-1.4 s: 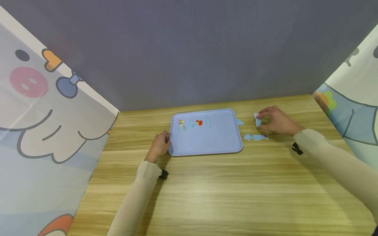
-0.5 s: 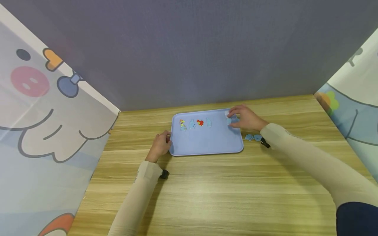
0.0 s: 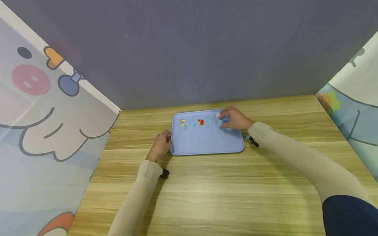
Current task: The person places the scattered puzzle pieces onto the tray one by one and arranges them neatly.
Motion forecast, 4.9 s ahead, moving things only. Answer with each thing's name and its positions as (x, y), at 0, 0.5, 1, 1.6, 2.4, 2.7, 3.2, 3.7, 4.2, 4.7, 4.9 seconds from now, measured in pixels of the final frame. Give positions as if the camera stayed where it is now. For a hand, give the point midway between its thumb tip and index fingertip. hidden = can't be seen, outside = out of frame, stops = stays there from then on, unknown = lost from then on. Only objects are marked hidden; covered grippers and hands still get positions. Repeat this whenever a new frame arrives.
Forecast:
right hand: (221, 124) (218, 125) (219, 125) (229, 117) (243, 117) (244, 118) (247, 119) (247, 124) (246, 122) (247, 121) (245, 123)

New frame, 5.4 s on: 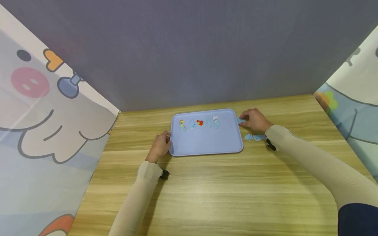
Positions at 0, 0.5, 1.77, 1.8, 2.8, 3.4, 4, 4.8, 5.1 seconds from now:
light blue triangular piece: (241, 121) (240, 119) (241, 116) (241, 116) (236, 110) (244, 111) (242, 111) (228, 119) (226, 121)
right hand: (242, 122) (243, 121) (245, 117) (245, 118) (246, 112) (247, 111) (244, 111) (229, 119) (227, 123)

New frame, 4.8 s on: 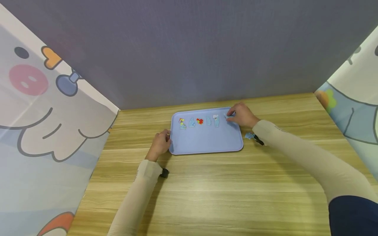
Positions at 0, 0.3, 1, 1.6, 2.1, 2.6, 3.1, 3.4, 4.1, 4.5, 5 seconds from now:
long blue piece with red tip: (258, 136) (258, 136) (258, 136) (258, 136) (259, 136) (260, 135) (259, 133) (250, 130) (214, 129) (197, 133) (185, 140)
right hand: (229, 118) (227, 121) (237, 117) (251, 131) (256, 136) (258, 137) (257, 134) (247, 132) (210, 134) (193, 137) (182, 144)

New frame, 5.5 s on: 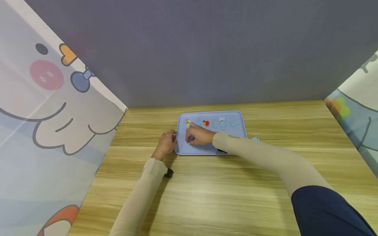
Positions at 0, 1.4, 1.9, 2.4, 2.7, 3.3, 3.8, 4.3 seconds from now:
light blue flower-shaped piece: (255, 139) (255, 139) (255, 139) (256, 137) (256, 137) (250, 133) (232, 136) (212, 138)
right hand: (188, 145) (243, 127) (255, 134) (255, 140) (256, 140) (248, 137) (231, 140) (210, 143)

